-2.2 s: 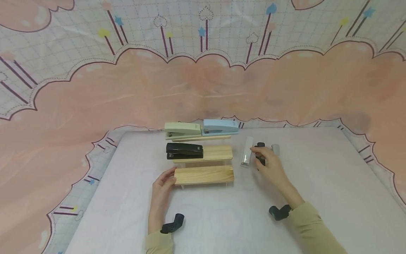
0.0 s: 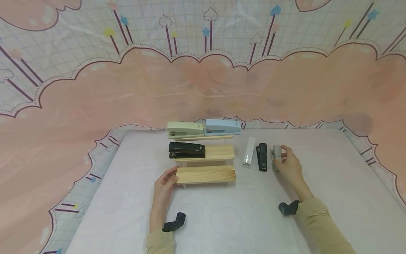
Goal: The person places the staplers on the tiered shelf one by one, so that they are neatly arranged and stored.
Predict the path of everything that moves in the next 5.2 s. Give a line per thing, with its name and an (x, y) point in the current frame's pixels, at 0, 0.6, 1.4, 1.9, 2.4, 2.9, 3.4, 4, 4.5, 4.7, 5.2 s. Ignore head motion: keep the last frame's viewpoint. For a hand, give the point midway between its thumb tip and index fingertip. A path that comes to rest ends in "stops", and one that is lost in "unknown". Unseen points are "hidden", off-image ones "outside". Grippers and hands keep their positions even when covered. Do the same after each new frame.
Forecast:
small gray stapler: (277, 158) (278, 157) (277, 151) (270, 144) (258, 143) (246, 142) (232, 145) (222, 148) stops
right hand: (275, 153) (279, 153) (278, 146) (270, 141) (260, 140) (246, 141) (233, 142) (221, 145) (217, 144) stops

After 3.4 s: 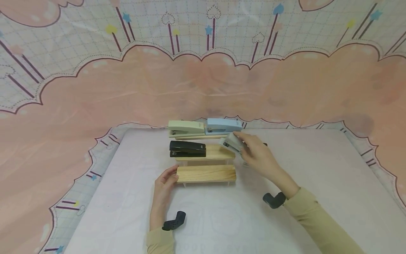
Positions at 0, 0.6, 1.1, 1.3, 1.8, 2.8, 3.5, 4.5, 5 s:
small gray stapler: (233, 144) (223, 147) stops
right hand: (234, 141) (223, 144) (218, 143) (218, 143) (218, 144) (234, 144) (250, 147) (262, 150) (261, 152)

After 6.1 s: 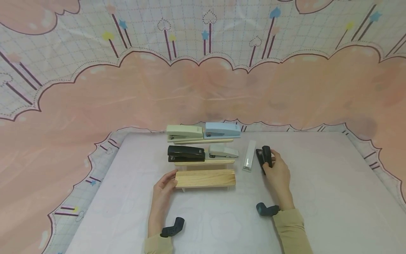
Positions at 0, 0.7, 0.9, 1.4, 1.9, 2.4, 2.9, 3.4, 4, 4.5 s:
small black stapler: (265, 159) (270, 151) (271, 149) (267, 146) (257, 146) (245, 149) (229, 155) (213, 163) (199, 169) (191, 174)
right hand: (265, 156) (271, 149) (272, 147) (269, 145) (259, 146) (248, 148) (231, 154) (213, 162) (201, 167) (190, 171)

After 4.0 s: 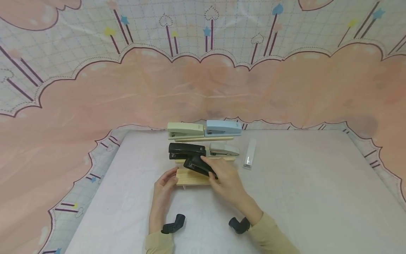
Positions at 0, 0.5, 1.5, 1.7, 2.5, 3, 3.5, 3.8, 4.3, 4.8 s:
small black stapler: (200, 167) (192, 171) stops
right hand: (202, 165) (191, 169) (185, 170) (185, 170) (193, 169) (207, 168) (222, 168) (232, 166) (244, 156) (245, 149)

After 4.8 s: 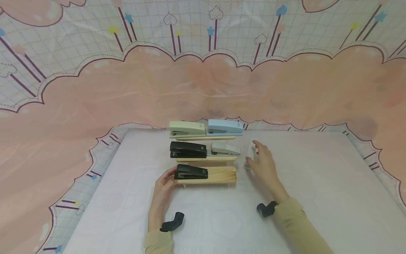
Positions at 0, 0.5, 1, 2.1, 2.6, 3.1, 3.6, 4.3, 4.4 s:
white stapler: (251, 154) (250, 154) (251, 154) (254, 156) (256, 159) (259, 159) (260, 160) (257, 160) (256, 162)
right hand: (246, 149) (247, 147) (247, 146) (251, 149) (254, 153) (257, 154) (256, 155) (254, 158) (253, 159)

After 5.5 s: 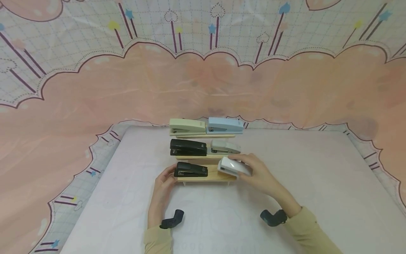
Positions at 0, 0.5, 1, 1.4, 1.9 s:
white stapler: (234, 168) (226, 171) (224, 171) stops
right hand: (230, 167) (222, 168) (218, 170) stops

